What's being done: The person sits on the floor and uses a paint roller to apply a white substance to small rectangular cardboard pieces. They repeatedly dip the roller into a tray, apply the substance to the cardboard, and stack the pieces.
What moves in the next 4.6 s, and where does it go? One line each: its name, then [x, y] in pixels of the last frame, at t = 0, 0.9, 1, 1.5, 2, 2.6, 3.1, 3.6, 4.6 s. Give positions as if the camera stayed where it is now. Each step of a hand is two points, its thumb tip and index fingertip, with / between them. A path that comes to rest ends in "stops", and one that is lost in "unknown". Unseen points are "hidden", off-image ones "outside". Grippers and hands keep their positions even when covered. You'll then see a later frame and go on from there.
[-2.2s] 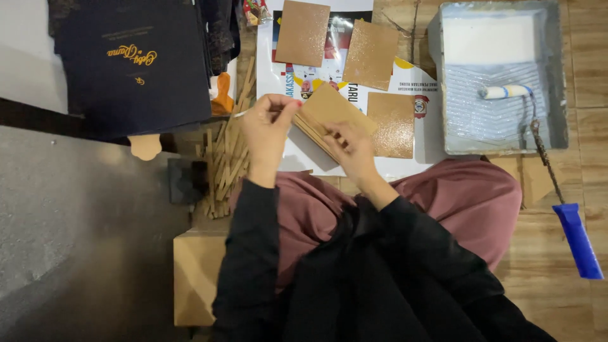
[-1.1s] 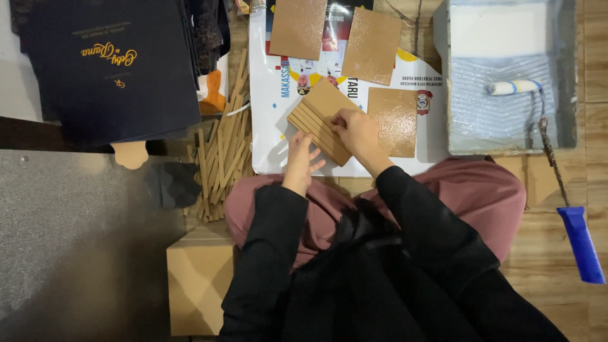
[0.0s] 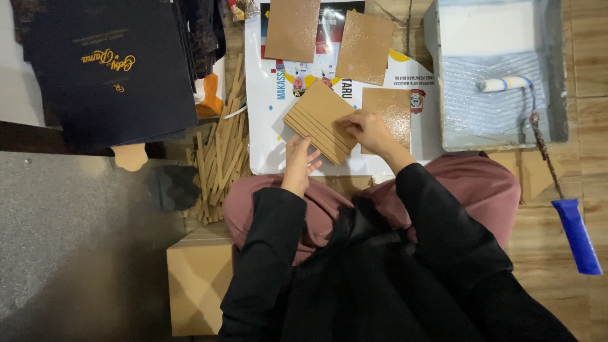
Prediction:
paint roller with blue handle: [544, 155] [544, 155] [544, 155] [544, 155] [537, 151] [506, 141] [396, 162] [367, 142] [384, 156]
left hand: [309, 137]/[295, 138] [311, 139]/[298, 137] [311, 140]/[298, 137] [313, 141]/[298, 139] [337, 161]/[332, 139] [345, 178]/[349, 146] [351, 184]/[351, 150] [351, 185]/[352, 150] [348, 184]/[357, 153]
right hand: [348, 130]/[340, 121] [349, 158]/[339, 131] [349, 157]/[339, 132] [375, 145]/[380, 118] [538, 184]/[554, 178] [529, 184]/[535, 158] [441, 193]/[415, 169] [411, 169]/[380, 146] [427, 186]/[397, 158]

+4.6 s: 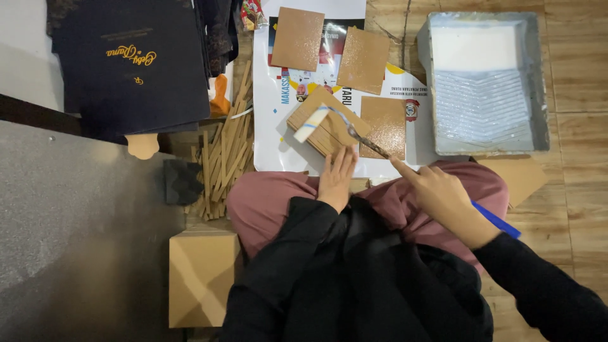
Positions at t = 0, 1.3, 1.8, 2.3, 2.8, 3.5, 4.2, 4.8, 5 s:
paint roller with blue handle: [382, 153] [418, 183] [421, 188] [440, 193] [397, 165] [361, 133] [475, 108] [523, 150] [520, 156]
left hand: [346, 185]/[355, 155] [293, 141]/[294, 137] [293, 142]/[294, 139] [289, 139]/[289, 134] [268, 124]/[271, 119] [252, 119]/[259, 114] [251, 122]/[255, 113] [283, 139]/[293, 141] [293, 141]/[295, 148]
right hand: [422, 183]/[393, 156] [460, 226]/[434, 190] [463, 231]/[438, 196] [483, 235]/[461, 198] [443, 197]/[412, 171] [398, 156]/[372, 138] [490, 149]/[487, 117] [534, 176]/[540, 167] [465, 148]/[460, 137]

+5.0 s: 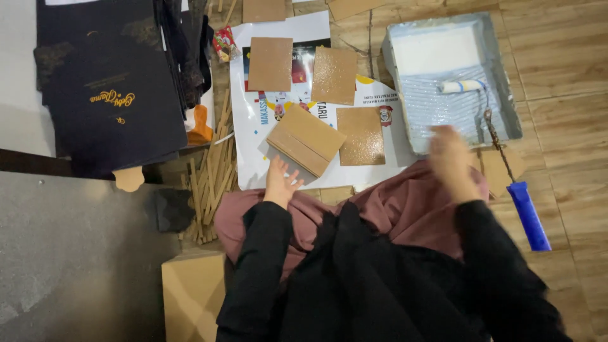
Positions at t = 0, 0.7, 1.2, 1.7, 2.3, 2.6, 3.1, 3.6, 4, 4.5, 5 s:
fanned bunch of cardboard pieces: [306, 140] [304, 140] [305, 139] [308, 144] [322, 138] [318, 134] [311, 131] [206, 44] [183, 17] [351, 40] [296, 23]
left hand: [277, 156]/[282, 162] [279, 153]/[288, 158] [278, 153]/[287, 157] [288, 161]/[286, 159] [299, 159]/[299, 153] [295, 157]/[297, 151] [282, 149]/[285, 143] [262, 143]/[280, 137] [262, 142]/[281, 136] [258, 144]/[281, 140] [256, 144]/[280, 139]
right hand: [437, 143]/[431, 133] [342, 141]/[342, 136] [341, 144]/[341, 140] [344, 157]/[344, 151] [357, 162]/[357, 157] [358, 159]/[356, 154] [348, 155]/[346, 149] [260, 75]/[259, 69] [231, 52]/[230, 45] [374, 72]/[377, 67] [323, 60]/[326, 54]

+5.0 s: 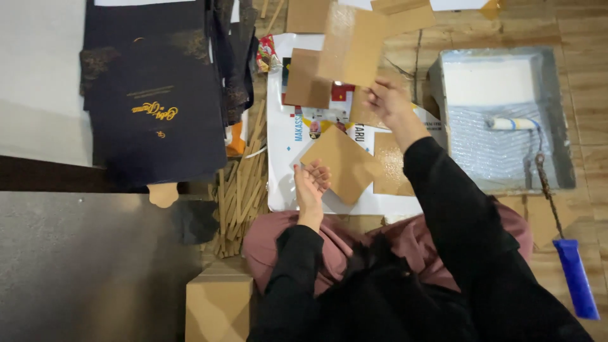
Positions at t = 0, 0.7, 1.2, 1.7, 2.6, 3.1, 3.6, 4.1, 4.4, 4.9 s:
fanned bunch of cardboard pieces: [351, 45] [186, 33] [192, 41] stops
thick stack of plain cardboard pieces: [340, 163] [340, 163] [340, 163] [358, 173] [344, 168] [345, 167] [342, 163] stops
glossy brown cardboard piece: [392, 165] [392, 165] [392, 165] [392, 165] [392, 165] [392, 165] [408, 151] [411, 143] stops
glossy brown cardboard piece: [372, 105] [372, 105] [372, 105] [372, 105] [372, 105] [372, 105] [386, 91] [388, 83] stops
left hand: [294, 165]/[318, 162] [298, 161]/[322, 159] [287, 168]/[298, 163] [325, 167]/[333, 175] [336, 161]/[331, 169] [318, 161]/[315, 172] [317, 165]/[311, 175] [316, 168]/[302, 172] [321, 174]/[303, 168] [384, 173]/[375, 155]
right hand: [374, 84]/[376, 78] [234, 52]/[238, 58] [383, 140]/[382, 138] [381, 174]/[389, 158] [361, 172]/[373, 163] [390, 208]/[387, 202] [402, 181]/[395, 179] [391, 196]/[396, 181] [388, 204]/[380, 192] [429, 180]/[437, 170]

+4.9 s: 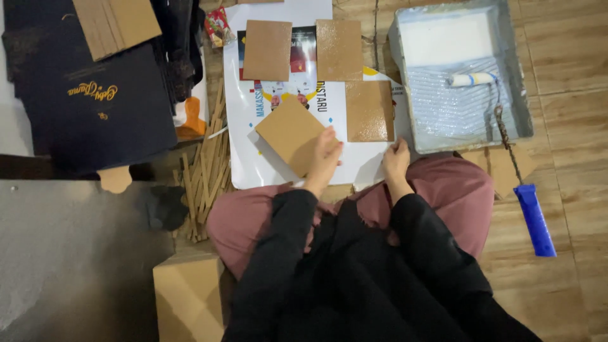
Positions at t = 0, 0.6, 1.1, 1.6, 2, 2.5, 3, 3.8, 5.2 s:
paint roller with blue handle: [507, 143] [507, 143] [507, 143] [507, 143] [507, 143] [507, 143] [502, 137] [350, 151] [356, 163]
glossy brown cardboard piece: [370, 111] [366, 114] [356, 119] [317, 136] [302, 144] stops
left hand: [340, 144]/[330, 128] [358, 119]/[342, 127] [369, 134]/[344, 135] [323, 161]/[304, 162] [300, 169]/[289, 172] [298, 169]/[289, 171] [304, 180]/[311, 180] [309, 177]/[304, 176] [307, 177]/[306, 177]
right hand: [389, 149]/[397, 138] [388, 148]/[391, 137] [386, 150]/[383, 145] [355, 156]/[354, 148] [344, 156]/[341, 148] [425, 135]/[439, 118] [516, 169]/[517, 162] [381, 179]/[361, 159] [382, 193]/[367, 170]

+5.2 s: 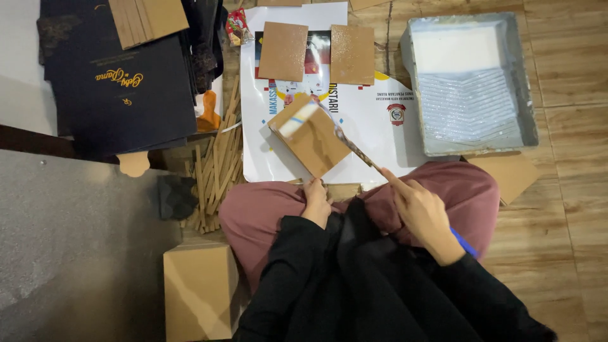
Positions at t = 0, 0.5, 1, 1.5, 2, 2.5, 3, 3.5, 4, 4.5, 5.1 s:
paint roller with blue handle: [371, 163] [355, 150] [389, 173] [361, 148] [392, 194] [424, 211] [411, 189] [402, 186] [347, 154] [496, 131] [506, 159]
glossy brown cardboard piece: [314, 141] [316, 141] [314, 141] [314, 141] [313, 143] [315, 141] [314, 141] [313, 141] [315, 140] [315, 139] [328, 135]
left hand: [318, 178]/[317, 177] [316, 178]/[312, 179] [317, 179]/[317, 178] [317, 180]/[313, 179] [313, 178]/[314, 181] [285, 186]/[300, 180] [302, 177]/[317, 175] [303, 178]/[313, 176] [306, 178]/[312, 176] [317, 180]/[321, 178] [320, 180]/[321, 176]
right hand: [395, 193]/[381, 170] [378, 179]/[366, 159] [417, 204]/[403, 185] [387, 176]/[374, 158] [426, 228]/[408, 203] [461, 248]/[444, 217] [443, 223]/[430, 196] [438, 217]/[421, 192] [378, 183]/[364, 165] [507, 172]/[507, 159] [500, 174]/[509, 167]

